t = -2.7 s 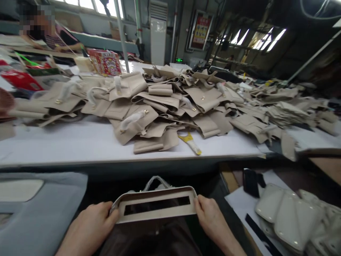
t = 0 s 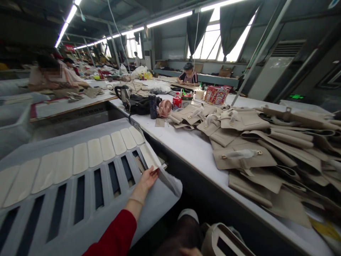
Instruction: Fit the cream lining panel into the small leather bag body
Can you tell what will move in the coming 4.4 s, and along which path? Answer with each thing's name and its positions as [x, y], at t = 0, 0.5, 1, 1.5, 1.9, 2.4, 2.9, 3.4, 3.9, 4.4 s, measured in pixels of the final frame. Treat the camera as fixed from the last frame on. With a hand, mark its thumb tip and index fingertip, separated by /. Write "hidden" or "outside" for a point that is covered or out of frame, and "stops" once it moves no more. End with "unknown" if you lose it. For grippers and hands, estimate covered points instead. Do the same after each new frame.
cream lining panel with pocket: [149, 158] [149, 175] [142, 165] [147, 166] [147, 171] [138, 167] [157, 135] [206, 171] outside outside
left hand: [152, 165]/[155, 166] [152, 186]/[153, 186] [141, 179]/[141, 178] [151, 177]/[149, 173] [150, 182]/[148, 177] [135, 189]/[134, 182] [155, 161]/[154, 155] [197, 218]/[197, 202] outside/[231, 192] [254, 252]/[257, 241]

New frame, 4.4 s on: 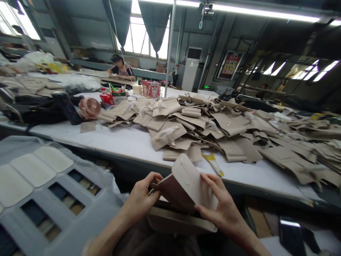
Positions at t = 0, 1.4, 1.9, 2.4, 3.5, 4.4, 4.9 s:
small beige leather bag body: [180, 222] hidden [163, 221] [161, 221] [162, 223] [160, 223] [158, 224]
cream lining panel with pocket: [186, 185] [173, 209] [179, 205] [179, 205] [180, 206] [181, 207] [183, 210]
right hand: [198, 204]/[200, 175] [192, 225]/[177, 207] [168, 211]/[158, 201] [167, 212]/[157, 200] [166, 214]/[155, 204] [161, 211]/[152, 204] [156, 205]/[153, 205]

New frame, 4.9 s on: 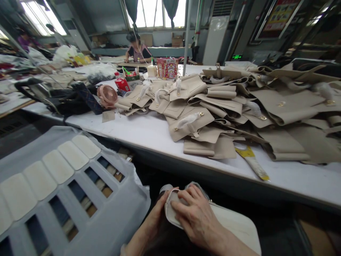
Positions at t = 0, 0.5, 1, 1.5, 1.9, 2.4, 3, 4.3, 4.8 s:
small beige leather bag body: [181, 232] [182, 233] [182, 233] [183, 236] [184, 235] [184, 233] [187, 236] [196, 200] [209, 203]
left hand: [168, 191]/[180, 190] [165, 198]/[176, 192] [171, 205]/[172, 202] [170, 202]/[173, 206] [170, 200]/[173, 195] [172, 207]/[173, 205] [173, 203]/[173, 202] [208, 225]/[218, 230] [237, 241]/[245, 238]
right hand: [179, 212]/[174, 211] [179, 215]/[170, 207] [181, 215]/[172, 205] [181, 213]/[174, 210] [181, 215]/[174, 210] [179, 216]/[173, 209] [181, 216]/[175, 208] [220, 196]/[217, 204] unknown

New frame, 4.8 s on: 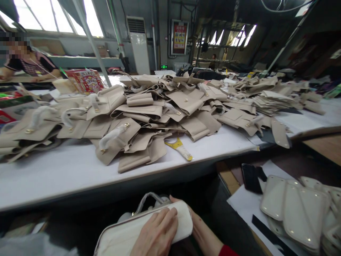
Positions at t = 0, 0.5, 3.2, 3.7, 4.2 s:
small beige leather bag body: [145, 215] [147, 212] outside [160, 254] [146, 247]
cream lining panel with pocket: [146, 232] [147, 232] [150, 234] [148, 233] [142, 238]
left hand: [173, 232]/[179, 224] [171, 232]/[186, 221] [182, 228]/[187, 223] [185, 226]/[185, 226] [179, 230]/[186, 227]

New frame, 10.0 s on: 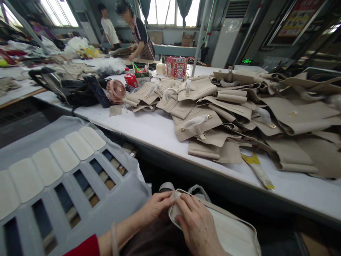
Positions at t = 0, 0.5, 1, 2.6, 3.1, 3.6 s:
small beige leather bag body: [208, 228] [212, 231] [209, 216] [216, 219] [215, 220] [205, 220]
left hand: [176, 199]/[182, 195] [175, 198]/[180, 192] [180, 195]/[180, 182] [234, 217]/[244, 222] [232, 222]/[248, 224] [229, 225]/[244, 226]
right hand: [182, 214]/[173, 203] [185, 214]/[178, 200] [250, 203]/[242, 202] unknown

